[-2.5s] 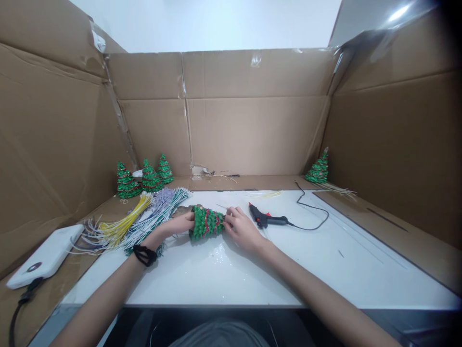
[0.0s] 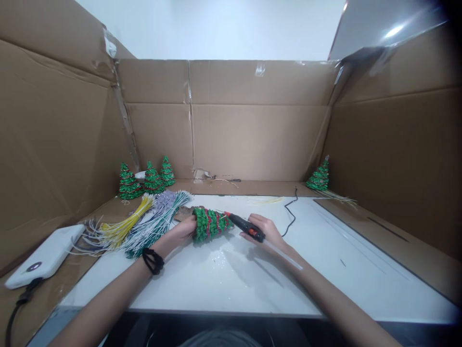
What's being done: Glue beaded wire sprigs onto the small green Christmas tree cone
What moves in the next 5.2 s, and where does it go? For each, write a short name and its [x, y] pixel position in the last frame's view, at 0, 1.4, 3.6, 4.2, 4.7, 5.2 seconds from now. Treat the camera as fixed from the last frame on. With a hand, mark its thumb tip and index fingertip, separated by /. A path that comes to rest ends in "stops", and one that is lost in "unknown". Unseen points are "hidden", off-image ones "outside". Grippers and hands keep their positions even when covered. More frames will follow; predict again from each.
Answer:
black hot glue gun: [248, 227] [248, 229] [269, 226] stops
right hand: [240, 232]/[252, 234] [243, 231]/[254, 234] [222, 216]/[217, 219] [219, 222]/[214, 225] stops

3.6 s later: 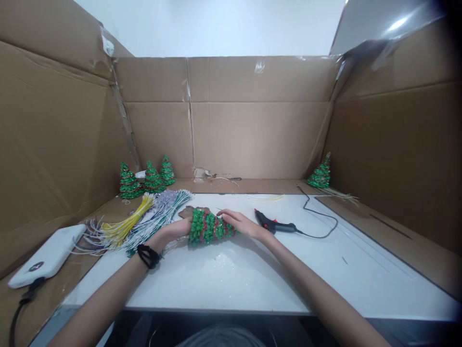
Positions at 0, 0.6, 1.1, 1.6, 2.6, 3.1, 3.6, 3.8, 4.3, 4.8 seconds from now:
right hand: [222, 215]/[217, 218] [220, 220]/[214, 223] [220, 221]/[216, 220] [219, 221]/[216, 221] [219, 221]/[217, 223] [220, 220]/[217, 225] [220, 221]/[216, 224] [220, 221]/[216, 223] [223, 217]/[213, 222] [235, 211]/[232, 210]

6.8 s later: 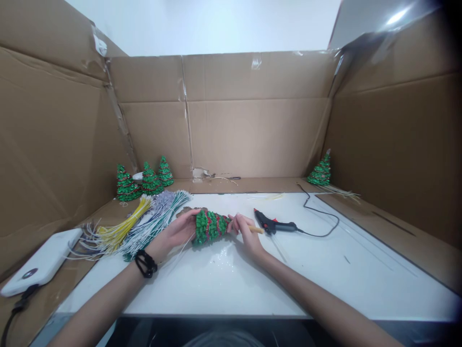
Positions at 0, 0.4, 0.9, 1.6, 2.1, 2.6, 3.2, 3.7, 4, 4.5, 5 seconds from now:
wooden-handled awl: [248, 227] [244, 235] [244, 241] [247, 237] [245, 237] [245, 237] [245, 237] [245, 237] [245, 238] [248, 232] [251, 226]
left hand: [202, 211]/[209, 213] [200, 212]/[209, 214] [201, 211]/[209, 213] [199, 209]/[209, 212] [198, 210]/[208, 212] [198, 209]/[209, 211] [200, 209]/[209, 211] [198, 211]/[208, 213] [198, 212]/[207, 214] [200, 223]/[202, 221] [200, 224]/[201, 222]
right hand: [237, 213]/[239, 232] [233, 224]/[232, 239] [231, 228]/[234, 243] [234, 225]/[234, 240] [232, 225]/[234, 241] [232, 226]/[236, 240] [232, 226]/[235, 241] [233, 226]/[235, 241] [233, 226]/[234, 241] [232, 220]/[238, 239] [236, 214]/[240, 236]

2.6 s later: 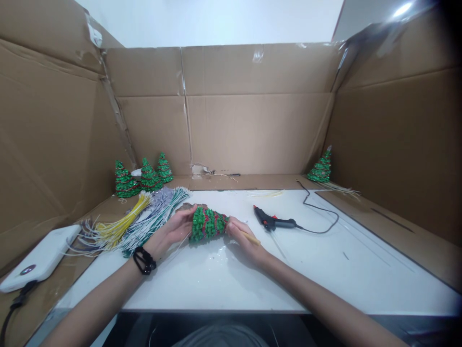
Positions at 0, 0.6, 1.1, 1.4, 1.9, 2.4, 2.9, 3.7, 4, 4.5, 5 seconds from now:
wooden-handled awl: [245, 234] [245, 234] [245, 234] [245, 234] [247, 229] [251, 223] [252, 219] [246, 225] [247, 220] [246, 216] [245, 216]
left hand: [198, 206]/[208, 208] [199, 206]/[208, 207] [198, 208]/[207, 209] [197, 208]/[206, 210] [199, 220]/[201, 218] [199, 221]/[200, 219] [200, 220]/[199, 218] [197, 206]/[197, 205] [204, 221]/[208, 216] [202, 214]/[208, 207] [203, 214]/[209, 207]
right hand: [232, 223]/[236, 237] [232, 223]/[234, 237] [232, 223]/[234, 237] [232, 223]/[233, 238] [232, 217]/[238, 236] [236, 211]/[240, 232] [237, 210]/[239, 228] [248, 201]/[244, 219] [245, 204]/[245, 221] [247, 201]/[249, 220] [243, 202]/[243, 220]

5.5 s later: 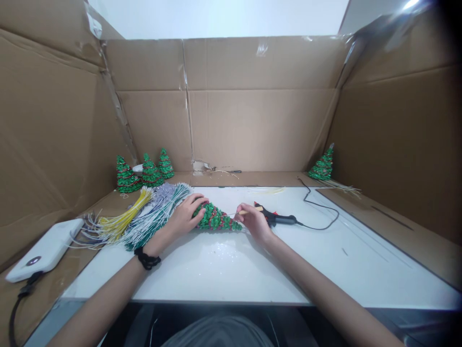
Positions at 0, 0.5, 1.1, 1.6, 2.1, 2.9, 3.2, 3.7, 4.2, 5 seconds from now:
wooden-handled awl: [245, 212] [245, 213] [247, 213] [245, 213] [243, 213] [246, 213] [247, 212] [268, 181] [254, 183] [248, 202]
left hand: [204, 208]/[210, 201] [204, 208]/[210, 202] [216, 221]/[224, 214] [216, 219]/[223, 214] [215, 221]/[221, 210] [213, 216]/[216, 219] [212, 218]/[214, 225] [172, 186]/[170, 178] [181, 191]/[185, 183] [183, 195]/[183, 185]
right hand: [241, 205]/[240, 214] [242, 207]/[240, 216] [243, 207]/[242, 216] [241, 207]/[239, 216] [241, 207]/[239, 214] [241, 207]/[239, 216] [247, 203]/[246, 214] [269, 185]/[261, 182] [255, 184]/[252, 184] [239, 190]/[239, 191]

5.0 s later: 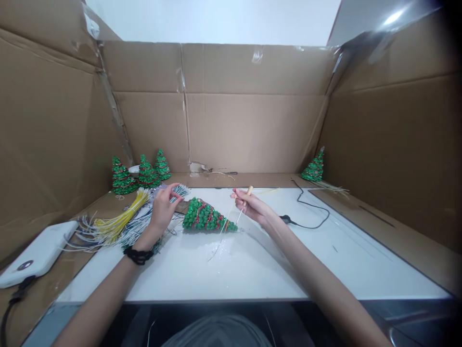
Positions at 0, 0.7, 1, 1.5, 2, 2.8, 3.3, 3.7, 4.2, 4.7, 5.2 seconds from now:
thin pale wire strand: [222, 229] [225, 226] [239, 253] [238, 242] [232, 243] [245, 245] [230, 243] [227, 246] [222, 244] [227, 254] [218, 250]
left hand: [181, 196]/[181, 186] [181, 196]/[182, 190] [202, 194]/[206, 187] [226, 205]/[233, 192] [237, 222]/[240, 197] [246, 226]/[250, 234] [238, 221]/[241, 232] [235, 217]/[240, 227] [234, 216]/[236, 224] [233, 215]/[235, 222] [229, 218]/[226, 230]
right hand: [236, 192]/[236, 192] [233, 197]/[234, 199] [225, 197]/[223, 201] [233, 190]/[235, 198] [232, 193]/[237, 200] [232, 190]/[237, 200] [231, 195]/[232, 196] [228, 197]/[230, 200] [227, 198]/[226, 202] stops

